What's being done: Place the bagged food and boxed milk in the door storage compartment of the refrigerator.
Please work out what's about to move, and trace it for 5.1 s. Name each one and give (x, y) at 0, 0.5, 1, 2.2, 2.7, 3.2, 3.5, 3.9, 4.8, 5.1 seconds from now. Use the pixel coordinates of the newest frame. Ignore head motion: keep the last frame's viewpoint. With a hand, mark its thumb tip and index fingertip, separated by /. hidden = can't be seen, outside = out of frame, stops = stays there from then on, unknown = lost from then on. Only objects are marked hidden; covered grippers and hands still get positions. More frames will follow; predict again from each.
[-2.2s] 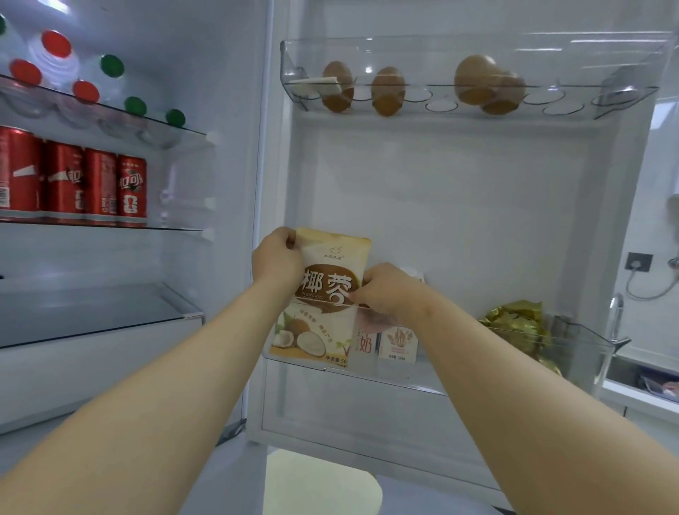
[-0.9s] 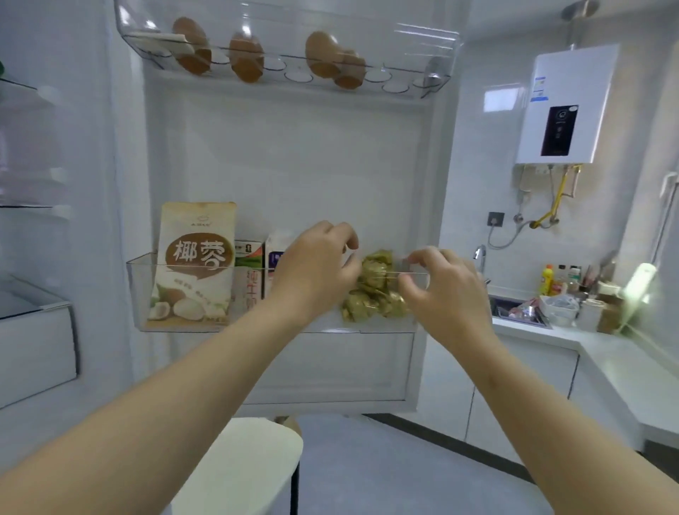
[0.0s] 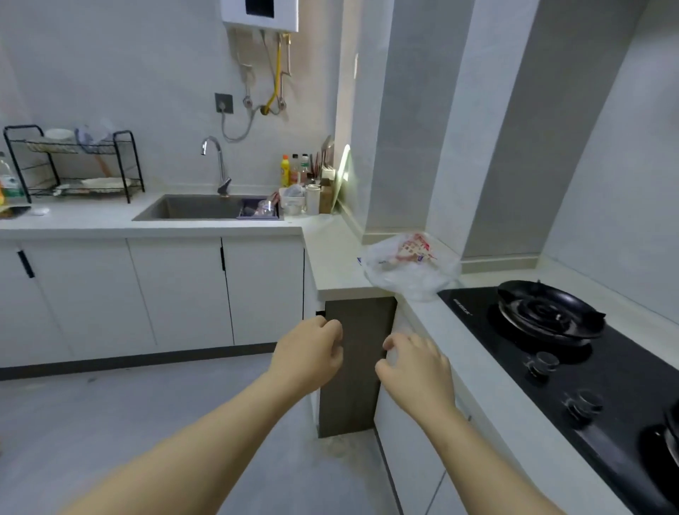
translucent plastic bag with red print: (410, 267) (410, 267) (410, 267) (427, 266) (431, 264) (429, 272) (421, 272) (417, 271) stops
small blue and gold butter pack: (361, 260) (361, 260) (361, 260) (369, 265) hidden hidden hidden hidden hidden (386, 226)
small blue and gold butter pack: hidden hidden hidden (400, 203) (400, 203) (400, 203) (400, 203) (402, 202) (407, 198) (410, 185)
left hand: (339, 337)/(338, 331) (358, 292)/(359, 290) (358, 259)/(363, 258) (369, 262)/(372, 260) (409, 245)/(408, 249) (404, 260)/(409, 257) (381, 253)/(385, 245) (377, 255)/(380, 244) (386, 241)/(383, 231) (388, 222)/(392, 221)
right hand: (381, 351)/(380, 334) (385, 307)/(387, 300) (390, 268)/(391, 265) (397, 258)/(396, 256) (419, 254)/(414, 246) (408, 269)/(401, 266) (409, 269)/(402, 269) (398, 256)/(391, 249) (399, 244)/(401, 243) (412, 226)/(397, 233)

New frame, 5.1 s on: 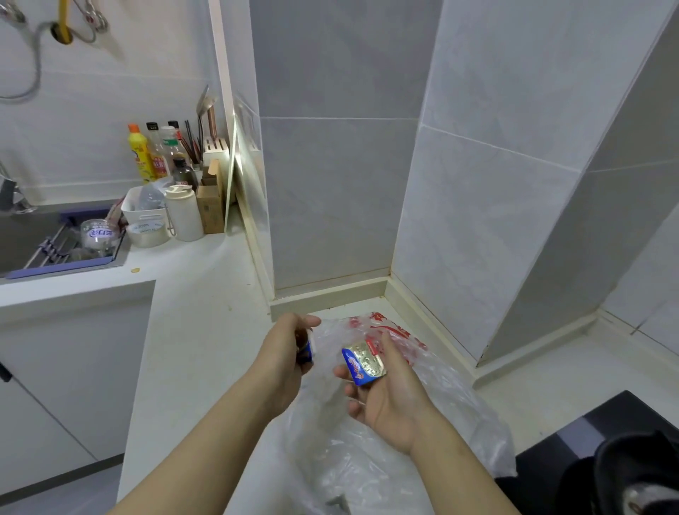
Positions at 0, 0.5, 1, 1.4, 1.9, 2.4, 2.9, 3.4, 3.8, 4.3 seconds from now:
small blue and gold butter pack: (306, 347) (278, 394) outside hidden hidden hidden hidden hidden hidden hidden
small blue and gold butter pack: (363, 362) (293, 478) hidden hidden hidden hidden hidden hidden hidden hidden
left hand: (312, 328)/(322, 326) (269, 390)/(270, 378) outside unknown
right hand: (373, 332)/(336, 354) (303, 398)/(303, 395) outside unknown

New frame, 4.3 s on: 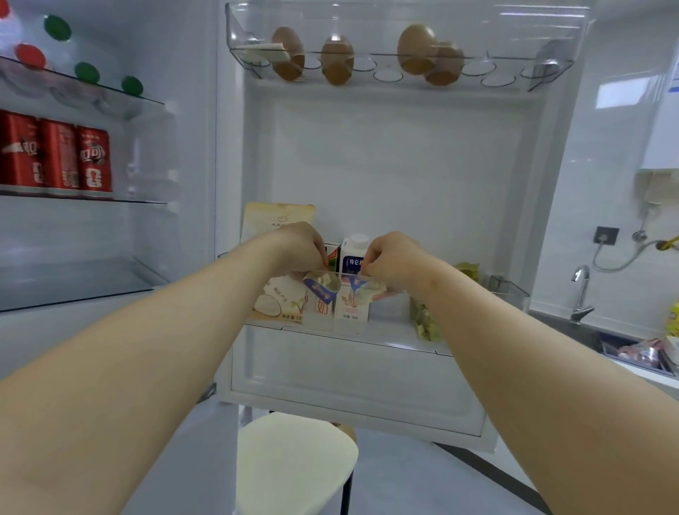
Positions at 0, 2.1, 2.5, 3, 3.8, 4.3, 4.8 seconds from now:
small blue and gold butter pack: (321, 285) (294, 322) hidden hidden hidden hidden hidden
small blue and gold butter pack: (366, 288) (333, 329) (333, 329) hidden hidden hidden hidden
left hand: (321, 268)/(327, 269) (319, 267)/(314, 283) (423, 252)/(424, 258) outside outside outside outside
right hand: (366, 271)/(362, 274) (349, 271)/(355, 286) (494, 253)/(480, 258) outside outside outside outside

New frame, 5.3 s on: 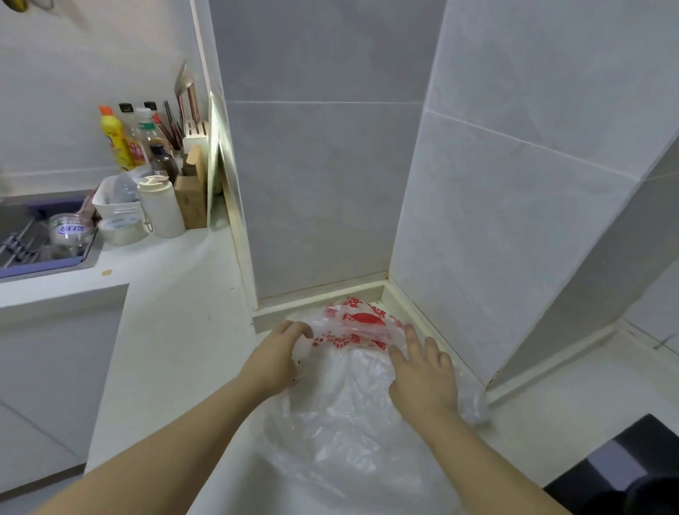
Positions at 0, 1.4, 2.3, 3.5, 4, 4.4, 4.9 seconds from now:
translucent plastic bag with red print: (363, 409) (357, 410) (344, 427) (339, 438) (339, 446) stops
small blue and gold butter pack: hidden (315, 373) (339, 379) (335, 358) (328, 364) (324, 367) (311, 318)
small blue and gold butter pack: (390, 364) (390, 364) (390, 364) (356, 390) (345, 401) (348, 406) (363, 344)
left hand: (286, 363)/(310, 334) (321, 383)/(323, 361) (348, 391)/(350, 358) (346, 360)/(328, 347) (340, 372)/(325, 358) (339, 374)/(312, 359) (323, 308)/(327, 326)
right hand: (400, 369)/(390, 329) (371, 370)/(367, 345) (380, 373)/(375, 384) (373, 375)/(373, 373) (359, 385)/(344, 367) (335, 401)/(357, 397) (354, 343)/(354, 341)

